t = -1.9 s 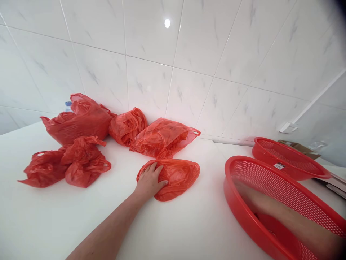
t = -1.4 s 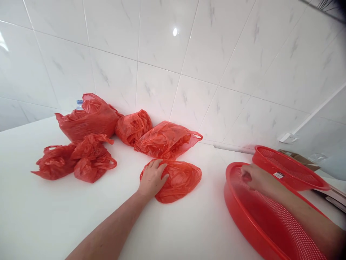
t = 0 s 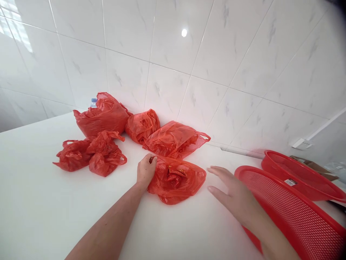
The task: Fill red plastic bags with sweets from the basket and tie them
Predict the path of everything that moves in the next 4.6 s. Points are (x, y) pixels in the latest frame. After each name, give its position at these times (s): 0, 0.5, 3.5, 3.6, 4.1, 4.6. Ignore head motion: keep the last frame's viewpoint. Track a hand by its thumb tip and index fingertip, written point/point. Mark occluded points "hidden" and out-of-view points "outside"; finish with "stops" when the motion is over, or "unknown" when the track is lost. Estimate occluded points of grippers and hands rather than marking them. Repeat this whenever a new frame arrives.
handful of red sweet packets: hidden hidden (275, 182) (250, 185) (172, 172) (170, 170)
right hand: (212, 185)/(208, 169) (256, 239)/(255, 218) (262, 186)/(272, 189) (245, 188)/(248, 188) (176, 175)/(172, 173) (171, 185)/(173, 163)

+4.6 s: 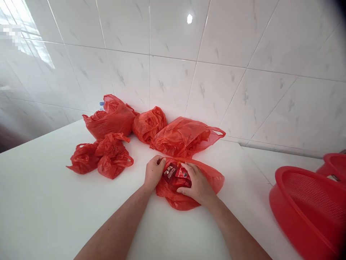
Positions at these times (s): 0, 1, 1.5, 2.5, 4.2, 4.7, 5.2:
red plastic bag: (185, 186) (190, 188) (195, 186) (199, 187) (204, 184) (198, 185) (196, 185)
handful of red sweet packets: (177, 173) (187, 176) (190, 173) (194, 178) hidden hidden hidden
left hand: (165, 159)/(166, 164) (176, 166)/(179, 161) (187, 191)/(197, 179) (180, 177)/(175, 161) (187, 180)/(185, 160) (178, 164)/(178, 163) (177, 163)/(178, 164)
right hand: (180, 189)/(182, 164) (218, 178)/(221, 168) (226, 169)/(222, 168) unknown

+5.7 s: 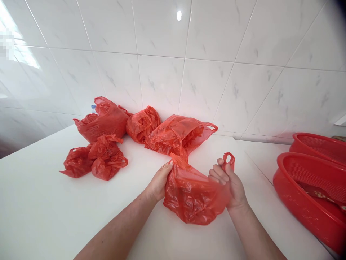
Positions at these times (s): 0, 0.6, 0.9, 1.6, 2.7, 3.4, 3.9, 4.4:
red plastic bag: (194, 196) (191, 203) (193, 209) (195, 205) (196, 203) (194, 172) (193, 176) (185, 179)
left hand: (174, 162)/(178, 166) (179, 165)/(178, 171) (190, 178)/(188, 179) (186, 174)/(189, 178) (186, 181)/(195, 183) (163, 160)/(165, 161) (183, 182)/(179, 158) (188, 183)/(185, 177)
right hand: (229, 164)/(223, 165) (199, 180)/(192, 163) (192, 183)/(185, 172) (206, 168)/(203, 172) (200, 175)/(196, 169) (225, 164)/(229, 160) (215, 169)/(212, 156) (188, 182)/(187, 168)

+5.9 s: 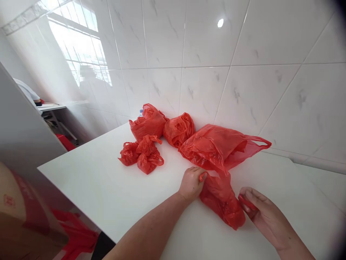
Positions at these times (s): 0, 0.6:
red plastic bag: (223, 200) (223, 214)
left hand: (206, 174)/(210, 177) (231, 207)/(221, 196)
right hand: (245, 190)/(241, 194) (230, 194)/(225, 196)

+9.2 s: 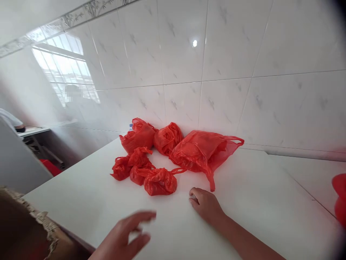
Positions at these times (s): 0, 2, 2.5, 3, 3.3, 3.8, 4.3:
red plastic bag: (161, 182) outside hidden hidden hidden hidden hidden
small knotted red bag: (121, 169) (121, 169) (121, 169) (121, 169) (122, 178) hidden hidden
small knotted red bag: (139, 175) outside hidden hidden hidden hidden hidden
small knotted red bag: (140, 157) outside hidden hidden hidden hidden hidden
left hand: (149, 219)/(155, 201) outside outside (113, 166)/(110, 157) (120, 176)/(122, 171) unknown

